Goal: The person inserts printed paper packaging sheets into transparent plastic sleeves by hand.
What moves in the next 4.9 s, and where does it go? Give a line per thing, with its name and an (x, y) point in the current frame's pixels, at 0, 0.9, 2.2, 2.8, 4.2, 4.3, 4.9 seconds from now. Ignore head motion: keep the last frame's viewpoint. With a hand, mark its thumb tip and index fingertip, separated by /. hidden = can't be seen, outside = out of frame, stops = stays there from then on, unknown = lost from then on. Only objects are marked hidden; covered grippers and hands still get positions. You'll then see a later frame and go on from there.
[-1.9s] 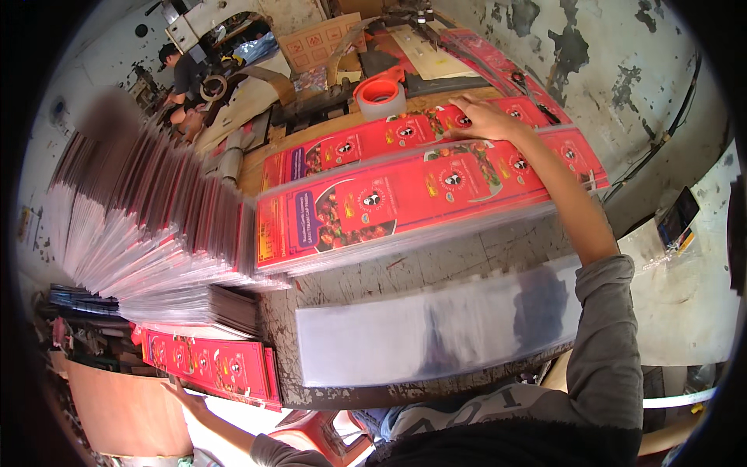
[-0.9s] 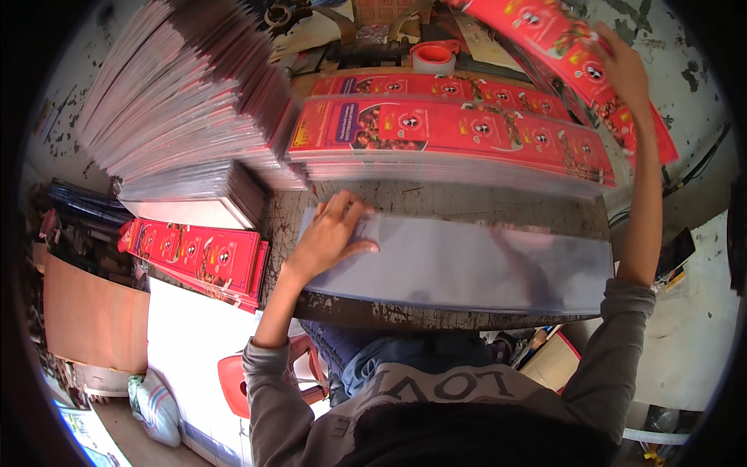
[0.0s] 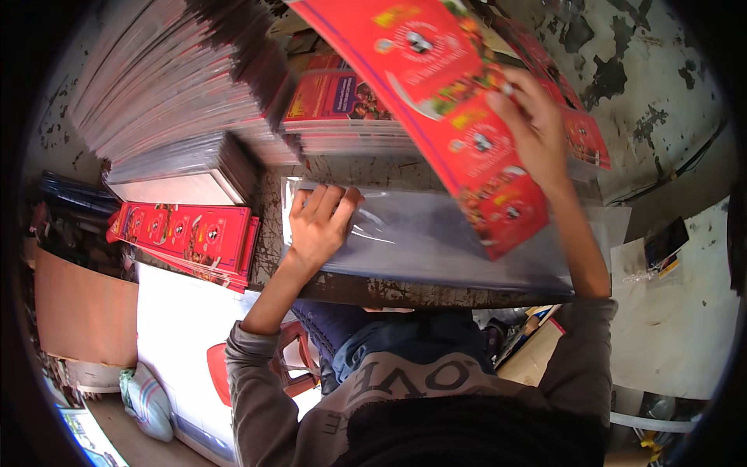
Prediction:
red printed packaging sheet: (434, 76) (460, 194) (453, 232) (457, 232) (451, 96) (446, 98) (454, 116)
clear plastic sleeve: (449, 237) (447, 243) (448, 235) (455, 242) (450, 95) (446, 97) (454, 115)
left hand: (353, 202)/(355, 194) (321, 206)/(307, 188) (295, 191)/(292, 177) (365, 235)/(359, 183) (326, 50)/(312, 44) (325, 54)/(312, 47) (380, 94)/(369, 75)
right hand: (490, 97)/(490, 80) (565, 213)/(549, 182) (485, 245)/(461, 185) (502, 254)/(516, 199) (519, 74)/(521, 75) (509, 74)/(513, 76) (478, 94)/(482, 72)

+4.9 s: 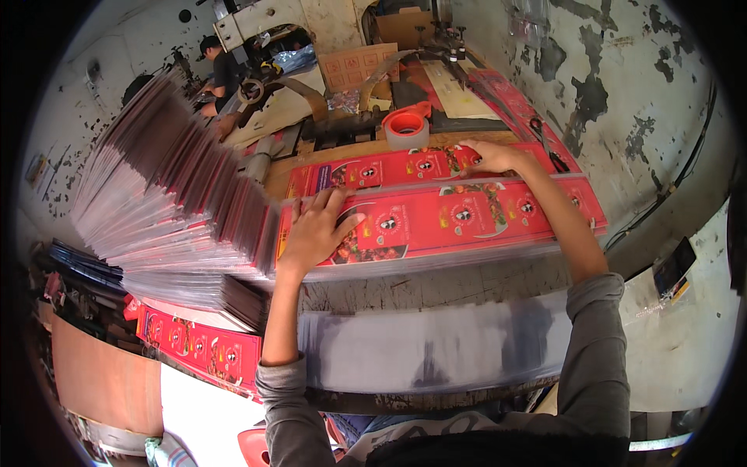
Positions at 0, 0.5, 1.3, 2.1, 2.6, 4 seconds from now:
red printed packaging sheet: (438, 218) (423, 221) stops
red printed packaging sheet: (411, 166) (418, 151) (553, 146) (390, 233) (458, 290) (444, 299)
clear plastic sleeve: (438, 216) (423, 221) stops
left hand: (360, 216)/(347, 193) (358, 261)/(352, 235) (374, 331)/(377, 324) (366, 330)/(371, 327) (333, 340)/(324, 326) (296, 318)/(305, 314)
right hand: (460, 179)/(462, 148) (469, 142)/(476, 120) (573, 146)/(568, 133) (513, 259)/(517, 232) (551, 289)/(557, 270) (544, 290)/(547, 274)

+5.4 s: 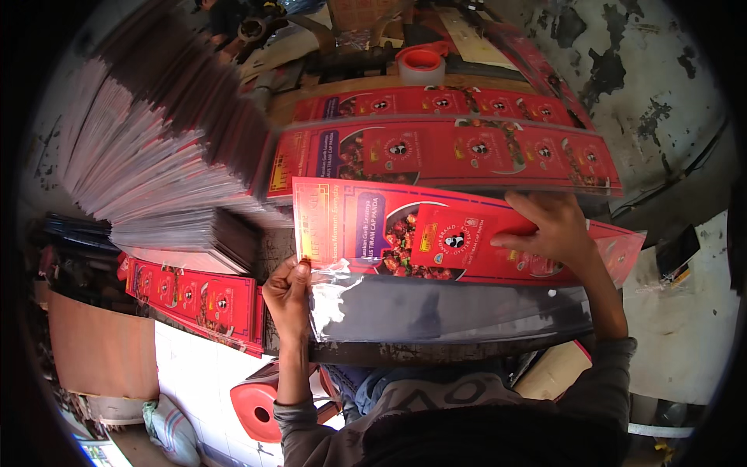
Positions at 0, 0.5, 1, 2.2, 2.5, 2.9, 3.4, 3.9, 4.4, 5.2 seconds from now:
red printed packaging sheet: (469, 237) (472, 275) (467, 272) (470, 294) (468, 288) (473, 293) (472, 150) (454, 143) (454, 147) (450, 162)
clear plastic sleeve: (461, 295) (469, 296) (467, 277) (470, 291) (468, 285) (473, 289) (472, 147) (454, 142) (454, 146) (450, 162)
left hand: (304, 265)/(309, 253) (310, 268)/(310, 253) (372, 306)/(360, 250) (363, 291)/(348, 263) (359, 272)/(345, 261) (353, 279)/(345, 272) (308, 115)/(298, 112) (377, 215)/(380, 130) (352, 229)/(350, 159) (153, 263)/(150, 239)
right hand: (494, 240)/(511, 199) (492, 281)/(496, 235) (506, 296)/(522, 237) (507, 291)/(532, 248) (513, 275)/(534, 245) (531, 259)/(544, 252) (551, 98)/(558, 98) (501, 116)/(509, 112) (500, 117)/(508, 114) (466, 118)/(473, 89)

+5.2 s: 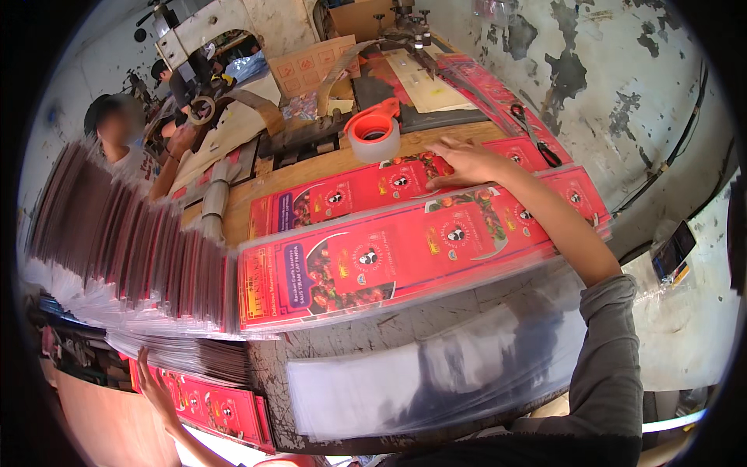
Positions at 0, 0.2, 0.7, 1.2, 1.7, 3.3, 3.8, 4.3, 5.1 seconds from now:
bunch of clear plastic sleeves: hidden hidden hidden hidden hidden (124, 368) (134, 403) outside (472, 389)
left hand: (152, 370)/(143, 349) (151, 370)/(138, 352) (143, 369)/(141, 357) (124, 359)/(121, 352) (127, 360)/(127, 360) (64, 350)/(55, 342) unknown

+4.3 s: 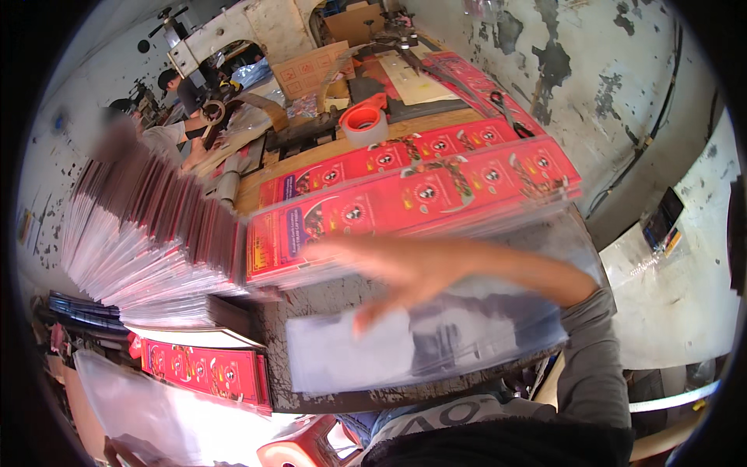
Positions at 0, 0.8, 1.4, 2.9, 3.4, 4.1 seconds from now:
bunch of clear plastic sleeves: (169, 420) (444, 312) (452, 317) (443, 332) (442, 329) (437, 338)
left hand: (111, 439)/(107, 439) (272, 386)/(279, 392) (374, 396)/(374, 336) (290, 361)/(276, 329) (290, 353)/(273, 325) (301, 356)/(281, 317)
right hand: (360, 339)/(309, 253) (502, 280)/(497, 261) (528, 275)/(524, 240) (605, 266)/(605, 256) (595, 278)/(596, 255) (603, 274)/(601, 250)

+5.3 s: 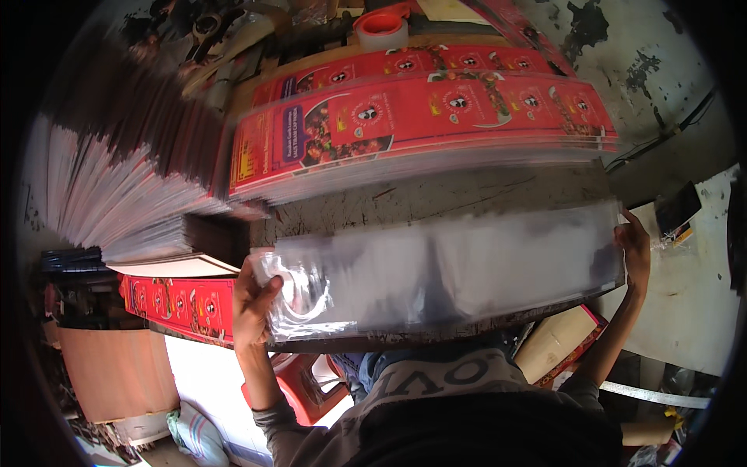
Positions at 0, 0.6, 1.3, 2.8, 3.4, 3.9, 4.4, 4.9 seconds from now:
bunch of clear plastic sleeves: (441, 273) (452, 274) (457, 269) (445, 269) stops
left hand: (280, 282)/(269, 250) (265, 280)/(267, 235) (274, 270)/(262, 240) (319, 349)/(338, 257) (314, 334)/(343, 251) (340, 302)/(319, 239) (332, 273)/(308, 239) (313, 274)/(317, 263)
right hand: (617, 229)/(618, 212) (446, 349)/(400, 301) (621, 252)/(625, 239) (600, 312)/(605, 221) (589, 301)/(564, 225) (505, 92)/(481, 40) (436, 72)/(429, 44) (438, 74)/(432, 38)

